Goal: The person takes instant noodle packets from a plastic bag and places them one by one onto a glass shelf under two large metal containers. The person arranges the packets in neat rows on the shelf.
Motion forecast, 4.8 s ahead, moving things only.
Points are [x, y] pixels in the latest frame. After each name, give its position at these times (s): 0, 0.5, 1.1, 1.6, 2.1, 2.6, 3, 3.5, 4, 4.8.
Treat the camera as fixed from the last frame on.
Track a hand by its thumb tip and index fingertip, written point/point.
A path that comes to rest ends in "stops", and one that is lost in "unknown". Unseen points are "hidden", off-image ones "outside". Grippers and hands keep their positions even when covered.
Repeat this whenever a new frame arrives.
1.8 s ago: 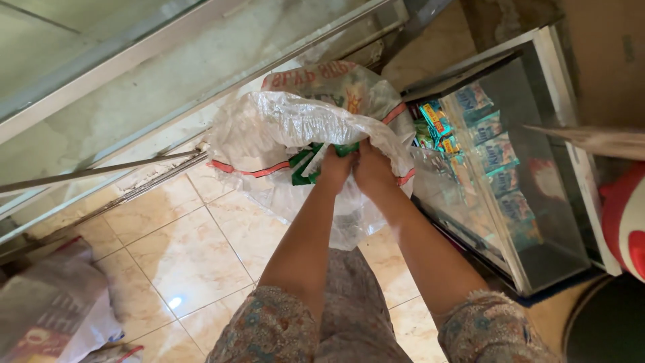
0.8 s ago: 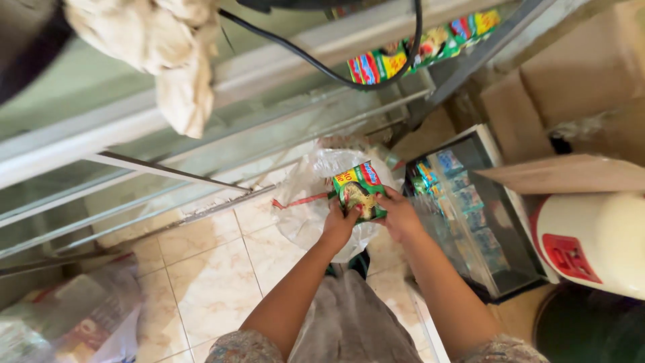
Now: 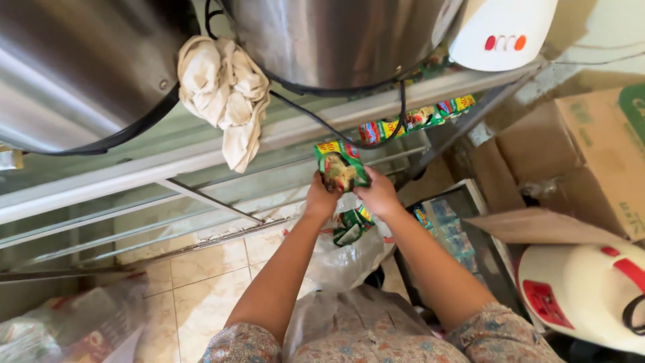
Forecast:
green instant noodle packet: [341, 166] [332, 153] [320, 152] [307, 155] stops
black power cord: [343, 138] [343, 138] [343, 138] [315, 151] [307, 129] [283, 118] [254, 110] [244, 110] [252, 112] [267, 109]
left hand: [341, 188]/[326, 171] [325, 167]/[316, 156] [320, 162]/[304, 150] [323, 143]/[294, 130] [305, 122]/[273, 101] [289, 105]/[264, 98] [270, 103]/[259, 97] [276, 105]/[261, 97] [304, 125]/[297, 118] [286, 102]/[281, 100]
right hand: [355, 191]/[359, 169] [335, 180]/[341, 152] [331, 171]/[330, 150] [352, 140]/[354, 118] [336, 124]/[343, 116] [323, 124]/[324, 110] [312, 133]/[316, 105] [303, 137]/[317, 104] [313, 133]/[328, 94] [327, 129]/[331, 91]

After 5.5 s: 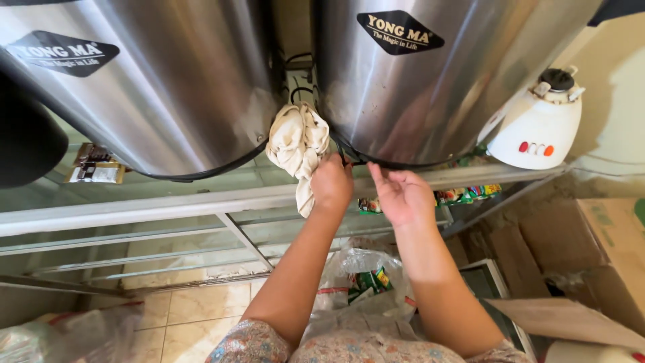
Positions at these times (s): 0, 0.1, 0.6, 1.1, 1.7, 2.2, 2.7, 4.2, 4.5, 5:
green instant noodle packet: hidden hidden hidden hidden hidden hidden hidden [363, 255] [355, 261] [352, 273]
black power cord: [353, 162] [351, 163] [344, 160] [340, 154] [342, 160] [350, 92] stops
translucent white plastic sack: [365, 282] [365, 282] [365, 282] [365, 282] [365, 282] [365, 282] [365, 282] [365, 282] [365, 282] [352, 226]
left hand: [350, 164]/[344, 163] [350, 165]/[343, 163] [345, 162]/[338, 160] [337, 158]/[326, 147] [337, 162]/[321, 156] [354, 187]/[352, 188] [342, 204]/[356, 201] [351, 272]/[349, 274] [348, 283]/[342, 274] [346, 274]/[344, 272]
right hand: [394, 174]/[390, 156] [392, 173]/[385, 158] [396, 187]/[385, 163] [393, 185]/[379, 157] [390, 184]/[379, 171] [389, 191]/[385, 181] [361, 223]/[350, 205] [356, 273]/[356, 267] [353, 279]/[348, 271] [366, 263]/[365, 263]

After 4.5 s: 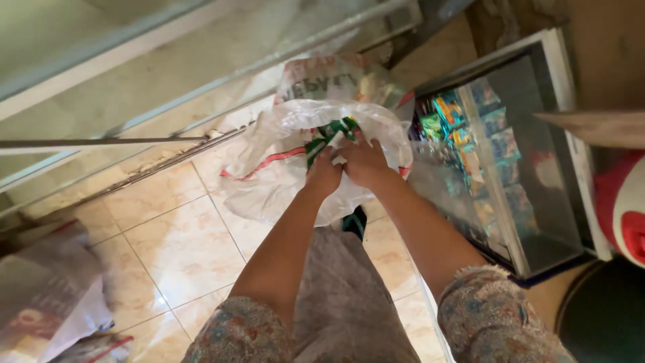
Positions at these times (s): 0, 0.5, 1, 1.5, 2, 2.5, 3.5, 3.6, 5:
green instant noodle packet: [344, 130] [343, 144] [339, 147] [356, 183] [346, 154] [302, 99] [303, 43] [309, 46] [312, 30]
translucent white plastic sack: [317, 141] [314, 141] [311, 147] [331, 227] stops
left hand: [340, 163]/[329, 148] [335, 141]/[332, 136] [348, 142]/[336, 148] [360, 192]/[336, 186] [326, 161]/[305, 150] [303, 114]/[273, 112] [306, 60]/[298, 24] [317, 80]/[300, 38] [332, 65]/outside
right hand: [347, 167]/[336, 153] [363, 130]/[362, 126] [341, 158]/[351, 149] [364, 227]/[377, 174] [358, 261]/[382, 154] [331, 189]/[331, 95] [346, 83]/outside [354, 72]/outside [354, 72]/outside

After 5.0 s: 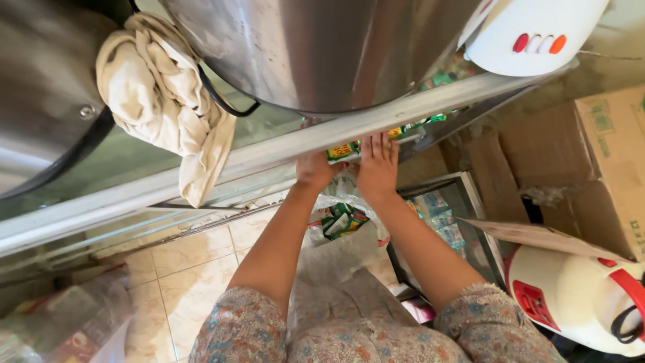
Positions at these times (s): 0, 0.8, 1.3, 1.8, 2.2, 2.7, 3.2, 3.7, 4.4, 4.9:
green instant noodle packet: [339, 150] [326, 117] [326, 117] [326, 117] [326, 117] [326, 117] [326, 117] [326, 117] hidden hidden
green instant noodle packet: hidden [324, 205] [324, 205] [322, 208] [323, 211] [328, 207] [338, 211] [338, 173] [337, 162] [341, 164]
translucent white plastic sack: [343, 222] [343, 222] [318, 202] [311, 195] [310, 187] [346, 236] stops
left hand: [345, 163]/[311, 122] [316, 191]/[308, 174] [315, 230]/[308, 219] [319, 219]/[321, 219] [327, 226]/[321, 211] [321, 219]/[321, 210] [323, 204]/[330, 193] [323, 176]/[307, 163] [341, 188]/[305, 152] [352, 192]/[309, 162]
right hand: [353, 166]/[367, 132] [354, 191]/[344, 172] [339, 214]/[329, 205] [334, 221]/[334, 223] [335, 222]/[334, 222] [344, 213]/[347, 211] [360, 200]/[351, 201] [356, 172]/[353, 166] [350, 164]/[349, 162] [353, 168]/[351, 166]

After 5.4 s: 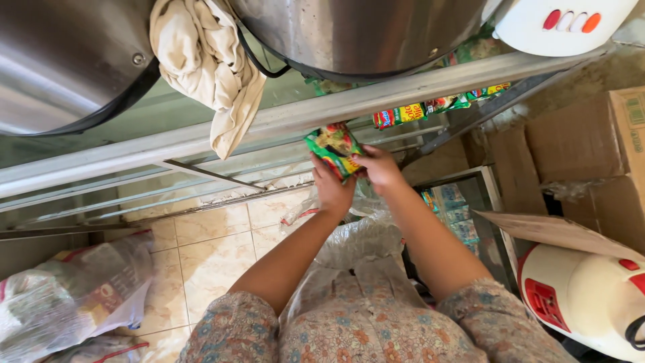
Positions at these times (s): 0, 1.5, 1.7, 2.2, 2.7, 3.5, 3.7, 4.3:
green instant noodle packet: [336, 150] [342, 145] [362, 150] [353, 143] [325, 136] stops
left hand: [355, 177]/[311, 154] [350, 163]/[306, 138] [371, 176]/[333, 144] [361, 164]/[322, 135] [325, 137]/[315, 126] [324, 142]/[305, 133] [321, 141]/[305, 128] [333, 152]/[298, 128]
right hand: [354, 155]/[351, 148] [359, 154]/[364, 143] [380, 167]/[385, 159] [367, 152]/[370, 146] [331, 131]/[330, 124] [340, 109]/[346, 103] [339, 105]/[341, 94] [337, 142]/[340, 119]

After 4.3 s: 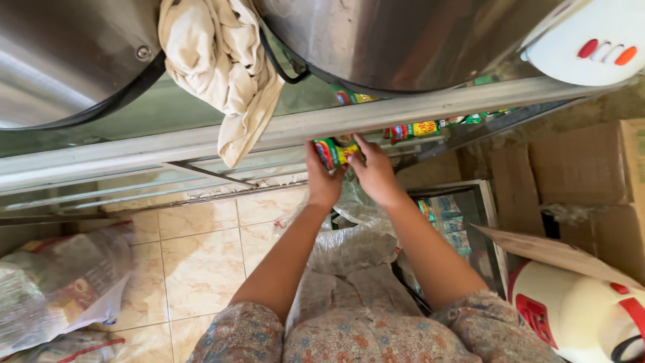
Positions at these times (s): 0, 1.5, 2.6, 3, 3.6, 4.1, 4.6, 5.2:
green instant noodle packet: [337, 150] [347, 147] [342, 134] [348, 132] [352, 142] [369, 139] stops
left hand: [345, 165]/[313, 139] [344, 153]/[333, 131] [338, 146]/[332, 124] [347, 144]/[326, 119] [371, 162]/[366, 126] [361, 187]/[354, 151] [364, 222]/[364, 194] [311, 259]/[305, 231]
right hand: [350, 156]/[356, 134] [361, 155]/[358, 133] [360, 142]/[358, 120] [370, 143]/[374, 112] [378, 150]/[381, 126] [378, 183]/[382, 154] [368, 230]/[375, 199] [313, 270]/[317, 232]

